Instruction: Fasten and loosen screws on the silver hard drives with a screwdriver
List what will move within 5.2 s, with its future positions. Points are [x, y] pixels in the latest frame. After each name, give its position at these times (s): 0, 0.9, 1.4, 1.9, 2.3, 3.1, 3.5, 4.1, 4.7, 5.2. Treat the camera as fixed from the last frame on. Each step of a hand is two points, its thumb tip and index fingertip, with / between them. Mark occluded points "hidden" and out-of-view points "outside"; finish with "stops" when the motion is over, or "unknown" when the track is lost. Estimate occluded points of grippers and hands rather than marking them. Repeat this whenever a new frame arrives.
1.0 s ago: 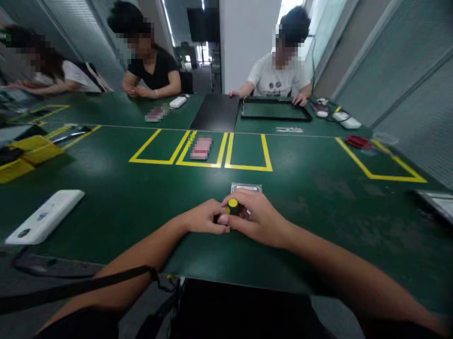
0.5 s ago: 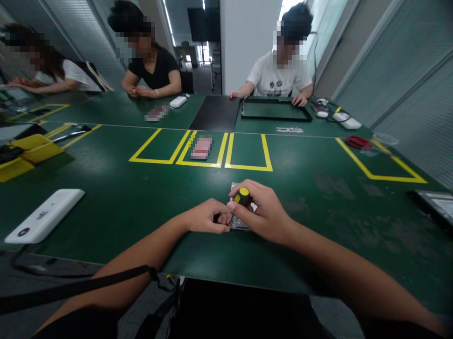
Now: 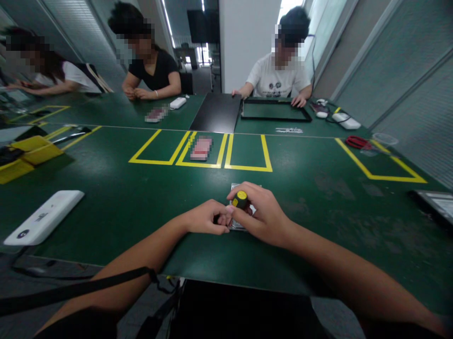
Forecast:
right hand: [229, 208]/[229, 202] [229, 209]/[228, 203] [231, 209]/[229, 202] [228, 211]/[228, 194] [228, 212]/[226, 191] [230, 207]/[229, 187] [230, 209]/[229, 189] [228, 209]/[231, 189] [235, 201]/[238, 184] [232, 203]/[239, 184]

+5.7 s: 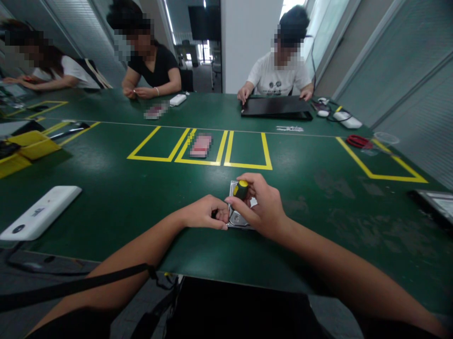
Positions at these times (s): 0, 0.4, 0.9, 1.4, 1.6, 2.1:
right hand: [232, 198]/[237, 182] [231, 198]/[238, 182] [233, 199]/[233, 180] [233, 199]/[228, 177] stops

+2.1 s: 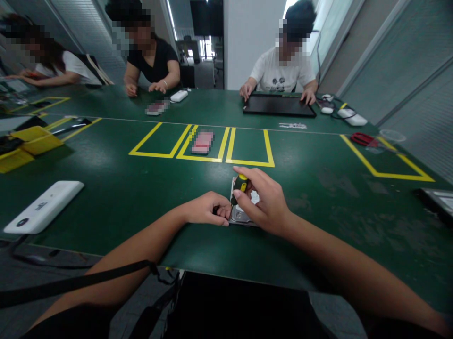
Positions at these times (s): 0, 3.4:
yellow and black screwdriver: [240, 186] [238, 200]
right hand: [239, 191]/[233, 171] [240, 202]/[231, 193]

